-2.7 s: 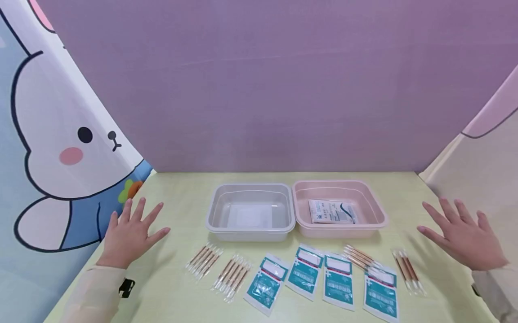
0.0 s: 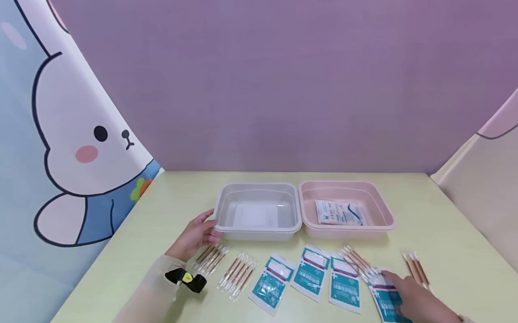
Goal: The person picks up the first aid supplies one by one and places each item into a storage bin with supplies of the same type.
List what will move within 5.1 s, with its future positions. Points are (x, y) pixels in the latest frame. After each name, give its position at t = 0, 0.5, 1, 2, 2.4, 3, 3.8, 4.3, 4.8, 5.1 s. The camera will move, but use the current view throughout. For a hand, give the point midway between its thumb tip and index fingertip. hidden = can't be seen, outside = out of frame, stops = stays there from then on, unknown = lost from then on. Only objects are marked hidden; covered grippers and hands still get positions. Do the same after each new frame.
teal and white dressing packet: (388, 298) (388, 293) (396, 291) (341, 232) (315, 222) (278, 204) (254, 200) (257, 204) (265, 207) (265, 208)
right hand: (387, 295) (390, 288) (400, 283) (352, 230) (324, 220) (285, 201) (262, 195) (265, 195) (271, 193) (271, 191)

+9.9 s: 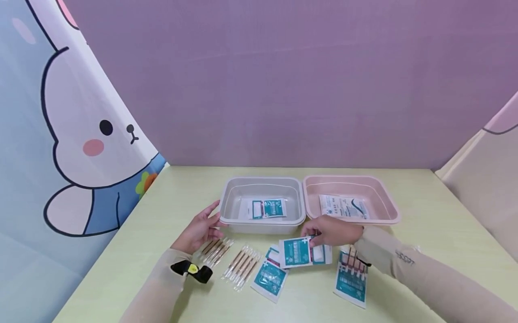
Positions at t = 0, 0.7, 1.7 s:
teal and white dressing packet: (305, 252) (276, 229) (253, 202)
right hand: (301, 245) (275, 221) (251, 194)

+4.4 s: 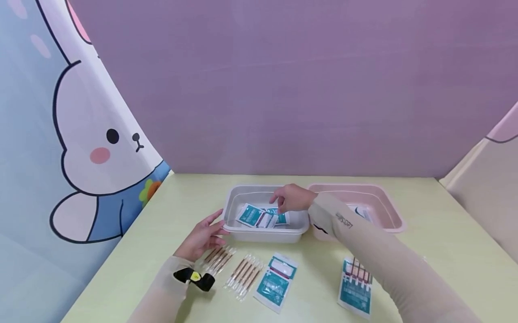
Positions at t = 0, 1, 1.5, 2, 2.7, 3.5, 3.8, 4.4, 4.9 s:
teal and white dressing packet: (276, 283) (276, 283) (276, 283) (276, 283) (277, 283) (283, 282) (287, 281) (286, 278) (285, 273)
right hand: (271, 210) (268, 253) (269, 267) (272, 275) (274, 277) (277, 273) (281, 271) (282, 267) (281, 262)

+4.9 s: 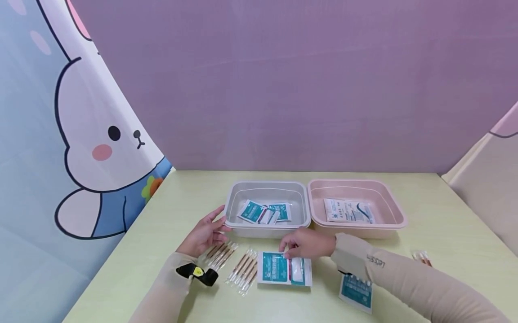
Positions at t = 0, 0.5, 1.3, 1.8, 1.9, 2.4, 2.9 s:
teal and white dressing packet: (285, 269) (280, 260) (274, 228) (273, 211) (270, 210) (265, 204) (259, 199)
right hand: (280, 257) (277, 249) (271, 217) (270, 202) (268, 200) (262, 193) (257, 189)

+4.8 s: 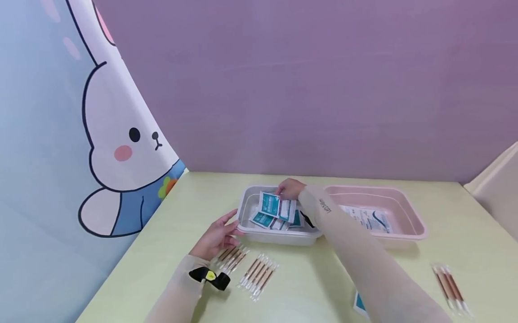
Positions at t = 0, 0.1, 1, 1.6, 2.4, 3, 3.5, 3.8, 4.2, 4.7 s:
teal and white dressing packet: (359, 302) (359, 302) (359, 302) (359, 302) (359, 302) (359, 302) (391, 286) (392, 288) (385, 283) (372, 281)

